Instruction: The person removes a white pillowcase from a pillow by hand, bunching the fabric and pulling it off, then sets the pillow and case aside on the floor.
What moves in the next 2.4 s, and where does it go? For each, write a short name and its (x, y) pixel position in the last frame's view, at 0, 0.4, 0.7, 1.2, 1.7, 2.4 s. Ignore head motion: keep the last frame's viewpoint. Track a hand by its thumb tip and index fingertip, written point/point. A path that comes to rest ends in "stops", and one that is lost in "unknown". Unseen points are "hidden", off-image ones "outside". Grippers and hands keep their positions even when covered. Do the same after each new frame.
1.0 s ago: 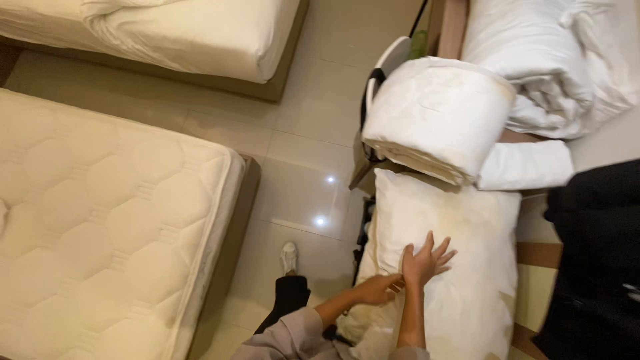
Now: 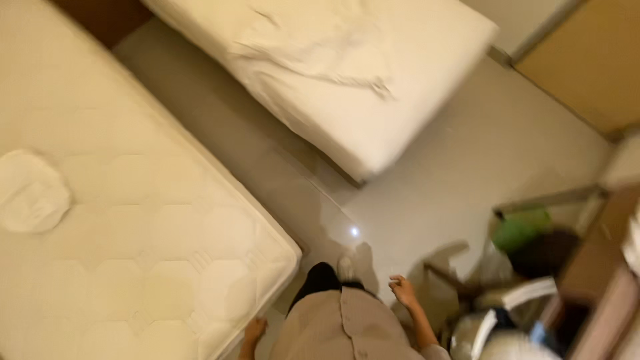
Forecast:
small bundled white cloth: (32, 192) (32, 192) (32, 192) (32, 192) (32, 192) (18, 141)
left hand: (270, 309)/(272, 321) (264, 274)/(268, 277) (221, 195)/(223, 197) (162, 173)/(162, 176) (76, 211)/(90, 235) (97, 131)/(95, 134)
right hand: (389, 282)/(387, 277) (366, 194)/(366, 199) (317, 158)/(322, 159) (249, 106)/(252, 110) (153, 126)/(158, 130) (65, 115)/(75, 116)

